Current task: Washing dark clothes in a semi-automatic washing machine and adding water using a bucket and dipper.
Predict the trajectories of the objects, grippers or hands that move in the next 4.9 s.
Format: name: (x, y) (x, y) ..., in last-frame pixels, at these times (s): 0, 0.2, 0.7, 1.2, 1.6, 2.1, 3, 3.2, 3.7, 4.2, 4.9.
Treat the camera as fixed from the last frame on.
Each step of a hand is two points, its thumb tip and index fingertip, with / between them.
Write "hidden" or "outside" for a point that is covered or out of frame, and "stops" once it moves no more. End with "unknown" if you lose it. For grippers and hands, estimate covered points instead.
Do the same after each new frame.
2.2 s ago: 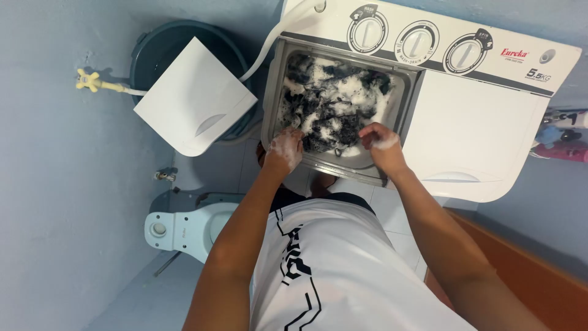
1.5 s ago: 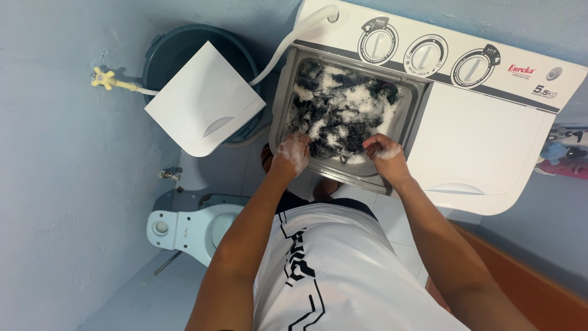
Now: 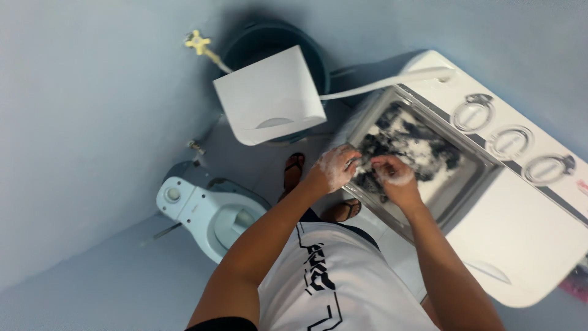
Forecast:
yellow cross-shaped tap handle: (198, 42) (198, 42) (198, 42) (219, 25) (215, 27) (221, 28) (226, 39) stops
left hand: (357, 164)/(358, 157) (319, 134)/(317, 130) (232, 38)/(223, 30) (221, 26)/(217, 22) (218, 28)/(216, 25) (218, 34)/(221, 19) (328, 90)/(330, 86) (385, 117)/(388, 111) (423, 171)/(421, 167) (417, 170)/(410, 168) (471, 160)/(460, 157)
right hand: (376, 167)/(374, 162) (357, 146)/(354, 143) (294, 84)/(291, 78) (294, 81)/(292, 80) (293, 84)/(291, 81) (285, 83)/(283, 81) (373, 132)/(370, 126) (402, 153)/(400, 149) (429, 185)/(424, 182) (431, 186)/(424, 185) (538, 150)/(534, 144)

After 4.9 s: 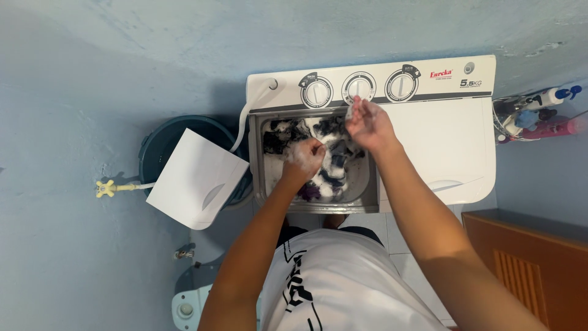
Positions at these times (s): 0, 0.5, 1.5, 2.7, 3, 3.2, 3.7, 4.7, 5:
left hand: (325, 148)/(320, 150) (323, 142)/(319, 146) (316, 149)/(312, 153) (299, 185)/(295, 187) stops
right hand: (364, 99)/(356, 98) (361, 90)/(357, 90) (358, 89)/(356, 103) (325, 189)/(324, 190) stops

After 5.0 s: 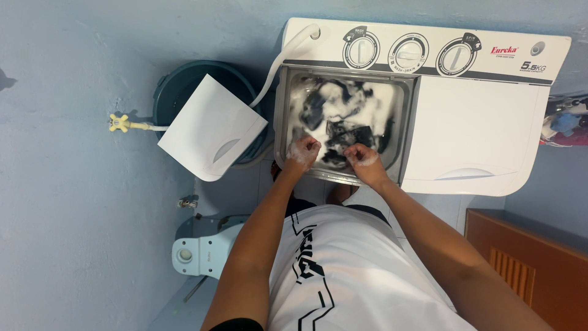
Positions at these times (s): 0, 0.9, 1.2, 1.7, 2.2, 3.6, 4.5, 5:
left hand: (320, 145)/(317, 147) (312, 139)/(312, 140) (313, 139)/(313, 140) (314, 139)/(313, 140) (314, 140)/(313, 142) (318, 141)/(316, 140) (326, 143)/(318, 141) (326, 159)/(316, 136)
right hand: (346, 153)/(346, 156) (381, 132)/(378, 129) (381, 136)/(374, 133) (373, 147)/(366, 146) (374, 149)/(366, 148) (353, 110)/(383, 81) (329, 164)/(329, 144) (333, 146)/(350, 110)

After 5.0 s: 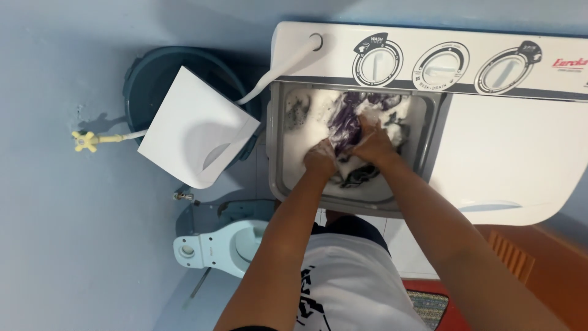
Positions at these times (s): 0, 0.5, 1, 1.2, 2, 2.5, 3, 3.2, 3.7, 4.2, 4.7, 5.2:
bunch of dark soapy clothes: (347, 133) (352, 141) (349, 138) (350, 134) (366, 141) stops
left hand: (334, 167)/(321, 139) (325, 157)/(323, 147) (328, 157)/(328, 146) (332, 170)/(328, 155) (321, 165)/(320, 163) (319, 163)/(317, 164) (321, 166)/(319, 165) (319, 166)/(320, 164) (324, 133)/(328, 131) (339, 129)/(333, 129) (327, 160)/(328, 156) (314, 160)/(323, 155)
right hand: (342, 155)/(361, 111) (354, 154)/(365, 138) (375, 172)/(374, 157) (380, 166)/(383, 154) (374, 176)/(375, 171) (370, 173)/(371, 168) (372, 173)/(373, 168) (374, 174)/(374, 166) (370, 161)/(367, 144) (364, 155)/(358, 142) (368, 176)/(363, 170) (375, 187)/(360, 177)

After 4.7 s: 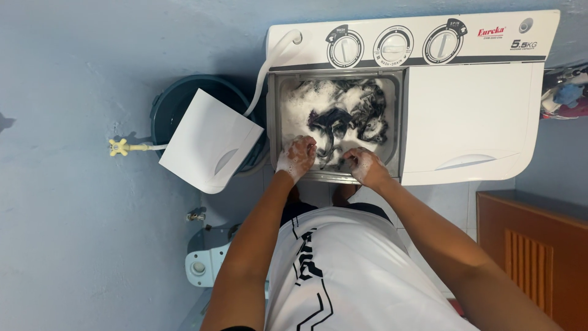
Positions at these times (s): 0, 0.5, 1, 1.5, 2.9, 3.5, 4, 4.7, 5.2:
yellow cross-shaped tap handle: (118, 147) (118, 147) (118, 147) (118, 147) (118, 147) (118, 147) (118, 147) (118, 147) (103, 139)
bunch of dark soapy clothes: (342, 120) (342, 120) (342, 120) (342, 120) (342, 120) (335, 117) (331, 113) stops
left hand: (313, 147)/(313, 145) (303, 151)/(310, 147) (308, 149)/(311, 146) (308, 149)/(310, 148) (307, 148)/(310, 147) (305, 146)/(308, 144) (305, 144)/(307, 137) (188, 155)/(184, 136) (109, 141)/(99, 136)
right hand: (351, 161)/(347, 158) (358, 170)/(345, 164) (379, 137)/(369, 135) (368, 158)/(356, 156) (352, 157)/(347, 153) (364, 113)/(353, 87) (335, 116)/(338, 108) (314, 140)/(312, 133) (320, 142)/(318, 134)

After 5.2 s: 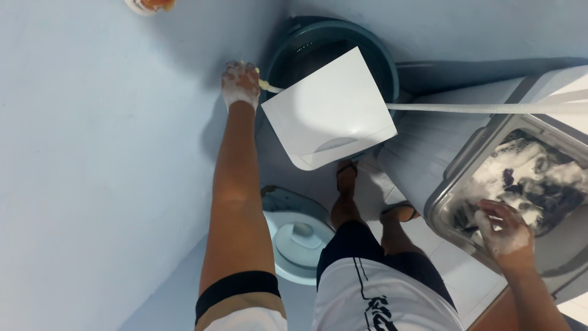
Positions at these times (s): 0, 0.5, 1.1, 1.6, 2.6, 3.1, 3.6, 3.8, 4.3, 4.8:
left hand: (252, 80)/(244, 70) (254, 78)/(242, 69) (342, 95)/(336, 89) (476, 212)/(473, 206) (452, 198)/(446, 195) (451, 197)/(446, 193) (489, 194)/(492, 194) (471, 207)/(466, 200) (454, 196)/(452, 193) (452, 194)/(453, 192)
right hand: (480, 214)/(480, 203) (477, 213)/(479, 202) (488, 232)/(488, 223) (504, 242)/(498, 235) (501, 245)/(494, 240) (500, 243)/(495, 235) (508, 220)/(494, 209) (484, 226)/(479, 217) (483, 235)/(478, 227) (485, 236)/(481, 229)

